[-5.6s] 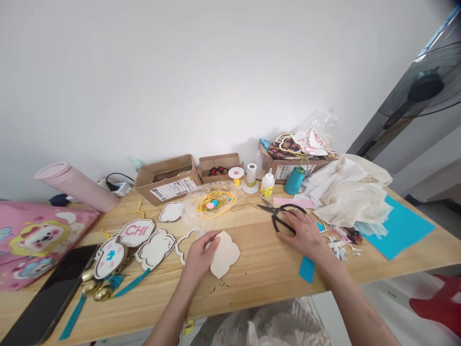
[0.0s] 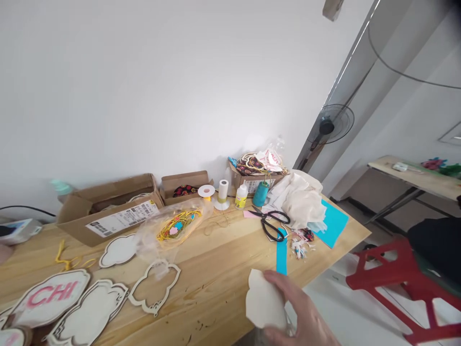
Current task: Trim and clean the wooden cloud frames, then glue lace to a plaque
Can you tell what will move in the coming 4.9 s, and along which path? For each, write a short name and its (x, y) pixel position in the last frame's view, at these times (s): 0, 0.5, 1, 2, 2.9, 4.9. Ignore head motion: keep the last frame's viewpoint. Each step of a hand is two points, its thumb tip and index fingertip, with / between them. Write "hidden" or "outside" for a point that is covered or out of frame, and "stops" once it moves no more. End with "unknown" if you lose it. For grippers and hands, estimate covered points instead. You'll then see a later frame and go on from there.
solid cloud-shaped wooden plaque: (265, 302) (236, 294) (211, 288) (242, 280) (225, 265) (201, 243)
wooden cloud frame with ornate cutouts: (154, 286) (154, 286) (154, 286) (154, 286) (171, 283) (221, 285)

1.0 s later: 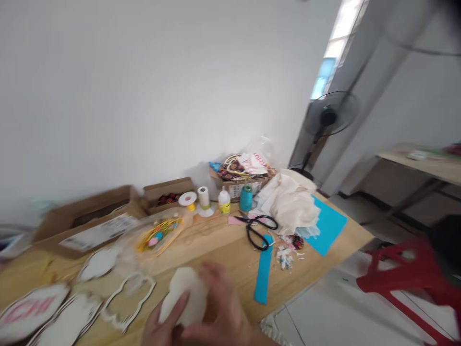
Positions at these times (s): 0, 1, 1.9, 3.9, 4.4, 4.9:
black-handled scissors: (257, 228) (257, 228) (257, 228) (255, 231) (242, 251) (220, 288)
solid cloud-shaped wooden plaque: (184, 299) (218, 291) (201, 275) (177, 253) stops
wooden cloud frame with ornate cutouts: (128, 301) (128, 301) (135, 299) (187, 300) (184, 301) (189, 308)
left hand: (196, 288)/(195, 277) (177, 311)/(189, 305) (135, 328)/(108, 288) (168, 299)/(184, 288) (166, 299)/(183, 290) (171, 303)/(188, 295)
right hand: (193, 312)/(204, 267) (226, 290)/(232, 277) (200, 270)/(208, 254) (256, 233)/(258, 222) unknown

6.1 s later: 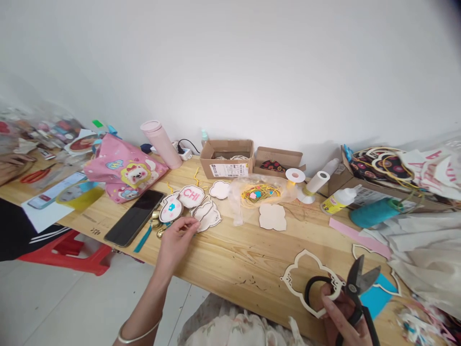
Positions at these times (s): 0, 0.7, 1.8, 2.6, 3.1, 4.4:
black-handled scissors: (344, 299) (341, 293) (341, 296) (343, 294) (344, 293) (343, 289)
wooden cloud frame with ornate cutouts: (307, 279) (306, 270) (306, 274) (308, 275) (309, 275) (306, 268)
thin wooden cloud outline frame: (202, 212) (277, 244) (279, 228) (252, 228) (206, 216) (221, 215)
left hand: (199, 223)/(197, 224) (260, 268)/(264, 267) (272, 246)/(276, 246) (242, 248)/(249, 250) (209, 230)/(208, 221) unknown

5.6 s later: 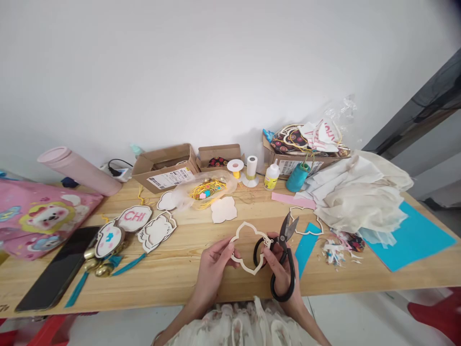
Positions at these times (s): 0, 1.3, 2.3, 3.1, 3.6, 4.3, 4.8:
black-handled scissors: (280, 253) (289, 254) (280, 250) (276, 250) (275, 246) (264, 247) (263, 246)
wooden cloud frame with ornate cutouts: (250, 248) (258, 262) (238, 257) (237, 240) (223, 236) (225, 234) (227, 236)
left hand: (233, 243)/(238, 238) (236, 273)/(248, 276) (230, 243)/(236, 228) (214, 248)/(230, 224) (222, 236)/(228, 219) (232, 239)/(233, 223) (234, 238)/(234, 228)
right hand: (266, 247)/(268, 235) (278, 248)/(279, 232) (261, 248)/(267, 234) (258, 244)/(265, 232) (257, 244)/(263, 230) (259, 248)/(258, 233) (253, 249)/(255, 229)

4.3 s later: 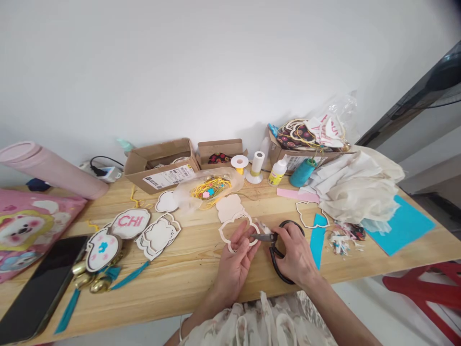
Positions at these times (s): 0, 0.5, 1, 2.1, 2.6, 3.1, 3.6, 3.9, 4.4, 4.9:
wooden cloud frame with ornate cutouts: (238, 234) (239, 235) (238, 236) (235, 238) (237, 236) (235, 238) (231, 243) (236, 230) stops
left hand: (247, 238)/(245, 222) (247, 238)/(247, 227) (249, 243)/(248, 231) (244, 247)/(245, 234) (245, 244)/(246, 233) (244, 249)/(245, 236) (239, 250)/(241, 238) (249, 237)/(246, 223) (249, 236)/(248, 225) (247, 237)/(244, 226)
right hand: (272, 245)/(270, 230) (266, 247)/(266, 226) (266, 245)/(267, 226) (264, 249)/(266, 229) (263, 251)/(265, 233) (264, 245)/(265, 231) (267, 238)/(268, 227) (271, 239)/(268, 228) (263, 238)/(266, 226) (263, 239)/(266, 226)

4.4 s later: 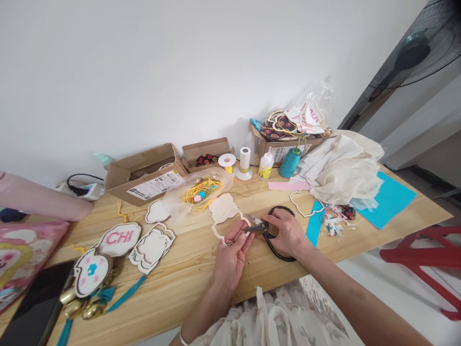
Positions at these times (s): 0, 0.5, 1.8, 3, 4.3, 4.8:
wooden cloud frame with ornate cutouts: (231, 229) (230, 229) (229, 234) (252, 223) (251, 226) (236, 227)
left hand: (245, 234)/(242, 223) (242, 235)/(238, 224) (238, 239)/(237, 230) (265, 235)/(263, 221) (260, 239)/(262, 224) (240, 238)/(245, 218)
right hand: (260, 233)/(261, 220) (260, 234)/(260, 220) (262, 236)/(261, 219) (320, 200)/(314, 200) (297, 245)/(282, 236) (288, 251)/(272, 234)

